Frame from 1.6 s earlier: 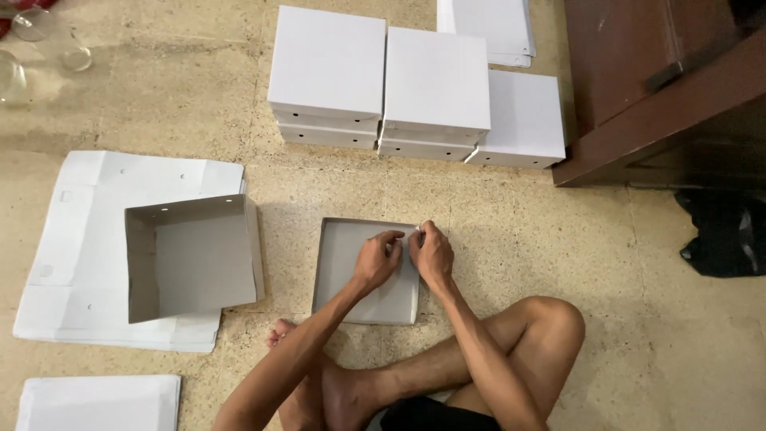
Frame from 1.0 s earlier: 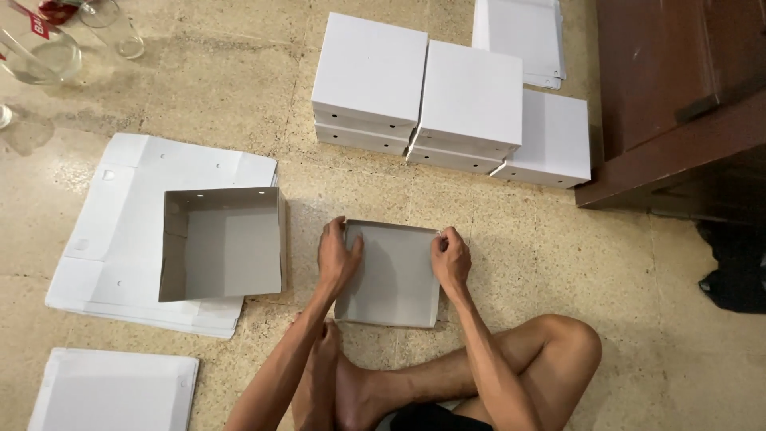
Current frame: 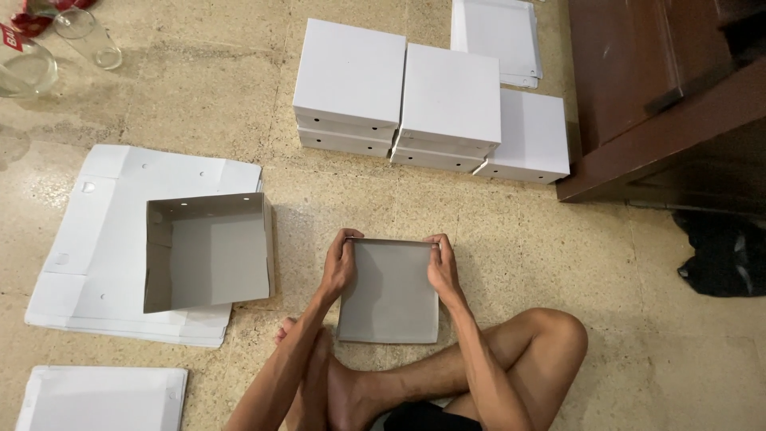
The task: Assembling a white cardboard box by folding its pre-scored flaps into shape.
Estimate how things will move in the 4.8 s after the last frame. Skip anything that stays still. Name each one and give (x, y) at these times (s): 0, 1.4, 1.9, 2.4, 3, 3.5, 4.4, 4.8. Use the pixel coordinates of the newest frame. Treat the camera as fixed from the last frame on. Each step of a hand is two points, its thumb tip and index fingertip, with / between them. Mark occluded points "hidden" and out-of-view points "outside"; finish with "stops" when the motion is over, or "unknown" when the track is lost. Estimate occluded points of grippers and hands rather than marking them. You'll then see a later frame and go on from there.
shallow cardboard box lid: (389, 291) (393, 289) (393, 290) (393, 290) (394, 290) (391, 294) (396, 280) (396, 276)
left hand: (347, 242)/(364, 237) (348, 244)/(349, 248) (347, 243)/(348, 248) (346, 244)/(348, 248) (348, 248)/(346, 253) (350, 248)/(359, 240) (353, 231)/(345, 219) (353, 302)/(331, 312)
right hand: (436, 247)/(427, 243) (438, 248)/(440, 255) (438, 247)/(440, 256) (436, 248)/(438, 257) (439, 248)/(439, 256) (438, 248)/(431, 236) (439, 238)/(446, 224) (435, 296)/(449, 307)

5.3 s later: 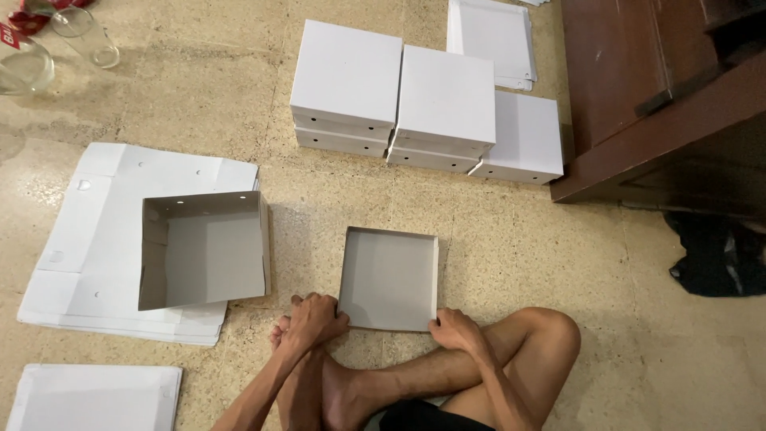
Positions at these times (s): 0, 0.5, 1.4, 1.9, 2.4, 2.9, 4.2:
shallow cardboard box lid: (389, 280) (388, 280) (389, 274) (390, 276) (381, 264) (368, 254) (384, 263)
left hand: (339, 316)/(331, 321) (336, 320)/(331, 322) (340, 310)/(332, 317) (336, 311)/(334, 315) (339, 287)/(323, 296) (336, 302)/(327, 312) (338, 312)/(336, 314)
right hand: (434, 319)/(442, 334) (433, 322)/(435, 330) (431, 318)/(439, 331) (430, 321)/(438, 332) (402, 323)/(403, 348) (427, 270)/(436, 271) (422, 319)/(427, 305)

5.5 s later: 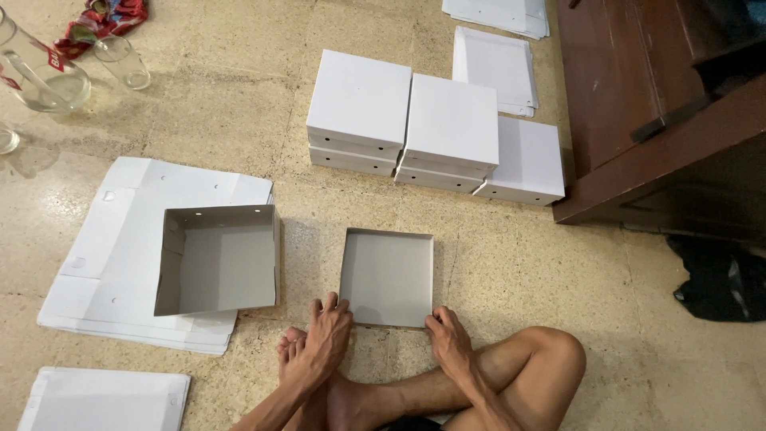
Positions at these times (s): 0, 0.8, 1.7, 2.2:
shallow cardboard box lid: (387, 278) (380, 281) (392, 294) (393, 295)
right hand: (432, 328)/(428, 327) (429, 310)/(434, 305) (439, 335)/(444, 346) (435, 338)/(433, 340)

